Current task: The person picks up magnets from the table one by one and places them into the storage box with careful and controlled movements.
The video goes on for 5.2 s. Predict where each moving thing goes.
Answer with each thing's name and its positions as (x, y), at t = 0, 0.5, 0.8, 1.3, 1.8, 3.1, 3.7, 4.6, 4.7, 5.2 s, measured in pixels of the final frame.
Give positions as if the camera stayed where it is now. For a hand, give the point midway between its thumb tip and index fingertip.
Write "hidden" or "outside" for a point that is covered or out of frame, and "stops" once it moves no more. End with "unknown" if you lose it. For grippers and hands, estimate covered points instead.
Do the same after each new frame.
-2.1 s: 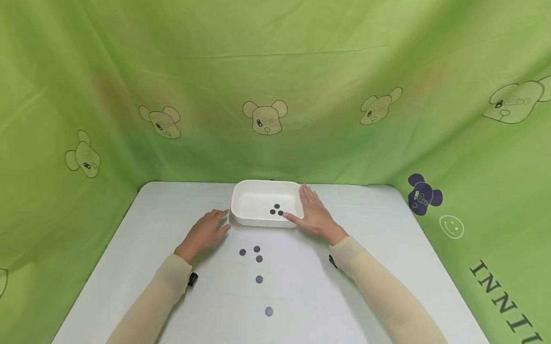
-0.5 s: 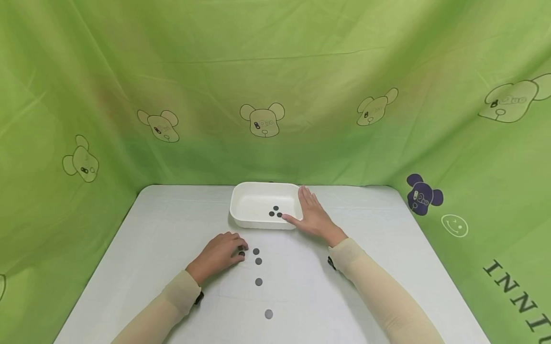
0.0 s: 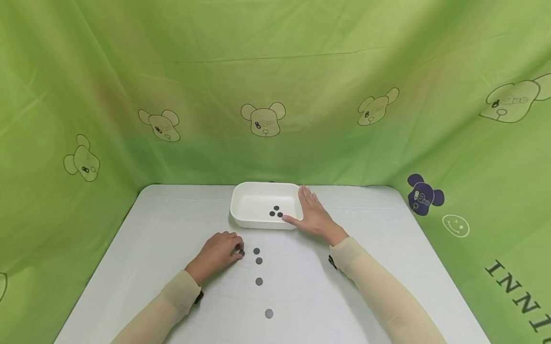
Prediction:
dark round magnet: (242, 253) (243, 253) (245, 250) (253, 232) (258, 218) (264, 208) (263, 212) stops
left hand: (256, 254) (258, 253) (260, 250) (267, 233) (273, 218) (279, 208) (279, 211) (278, 212) (278, 212) (278, 205)

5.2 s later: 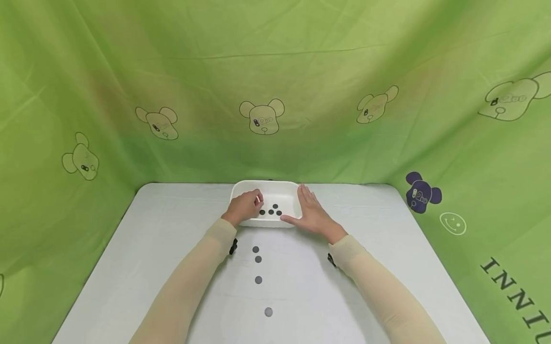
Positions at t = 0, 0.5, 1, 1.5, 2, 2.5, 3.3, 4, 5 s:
dark round magnet: (256, 249) (256, 249) (256, 249) (256, 249) (256, 249) (256, 249) (256, 249) (253, 251) (255, 238)
left hand: (277, 203) (271, 201) (269, 211) (269, 226) (269, 240) (271, 247) (270, 251) (267, 250) (269, 238)

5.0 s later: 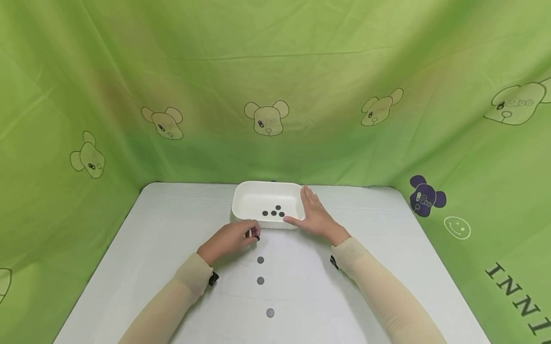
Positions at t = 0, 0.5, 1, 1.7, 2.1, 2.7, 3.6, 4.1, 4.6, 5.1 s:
dark round magnet: (257, 238) (261, 225) (263, 215) (265, 209) stops
left hand: (272, 239) (275, 226) (278, 217) (279, 210) (281, 206) (281, 205) (279, 206) (279, 207) (279, 204) (277, 201)

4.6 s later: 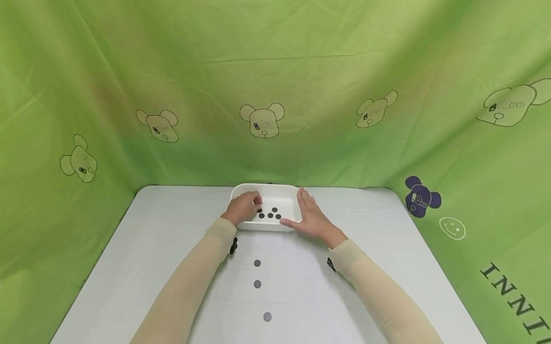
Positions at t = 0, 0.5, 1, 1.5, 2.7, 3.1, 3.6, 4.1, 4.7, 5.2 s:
left hand: (275, 207) (273, 203) (272, 211) (270, 226) (274, 261) stops

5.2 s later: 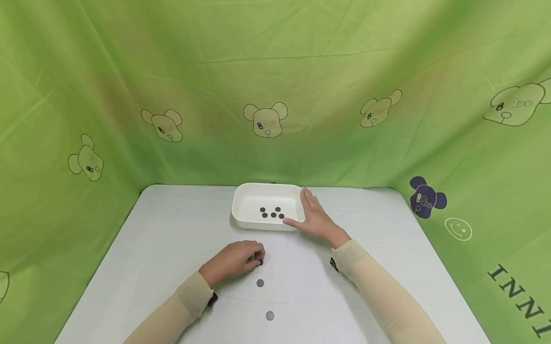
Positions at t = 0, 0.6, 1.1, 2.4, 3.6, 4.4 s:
dark round magnet: (261, 262) (258, 243) (257, 226) (259, 211) stops
left hand: (274, 261) (272, 243) (270, 226) (273, 209) stops

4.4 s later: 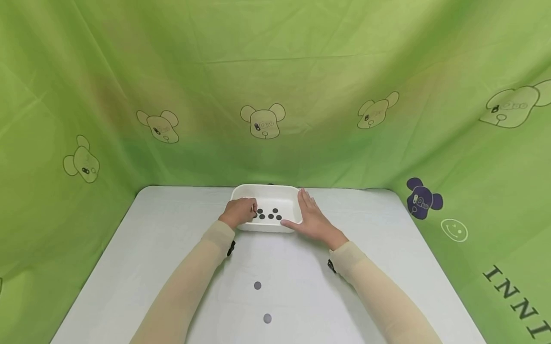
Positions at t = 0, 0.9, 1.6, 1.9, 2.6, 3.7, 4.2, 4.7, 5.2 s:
left hand: (270, 214) (269, 212) (270, 207) (270, 210) (271, 230) (270, 269) (272, 279) (272, 282) (271, 284)

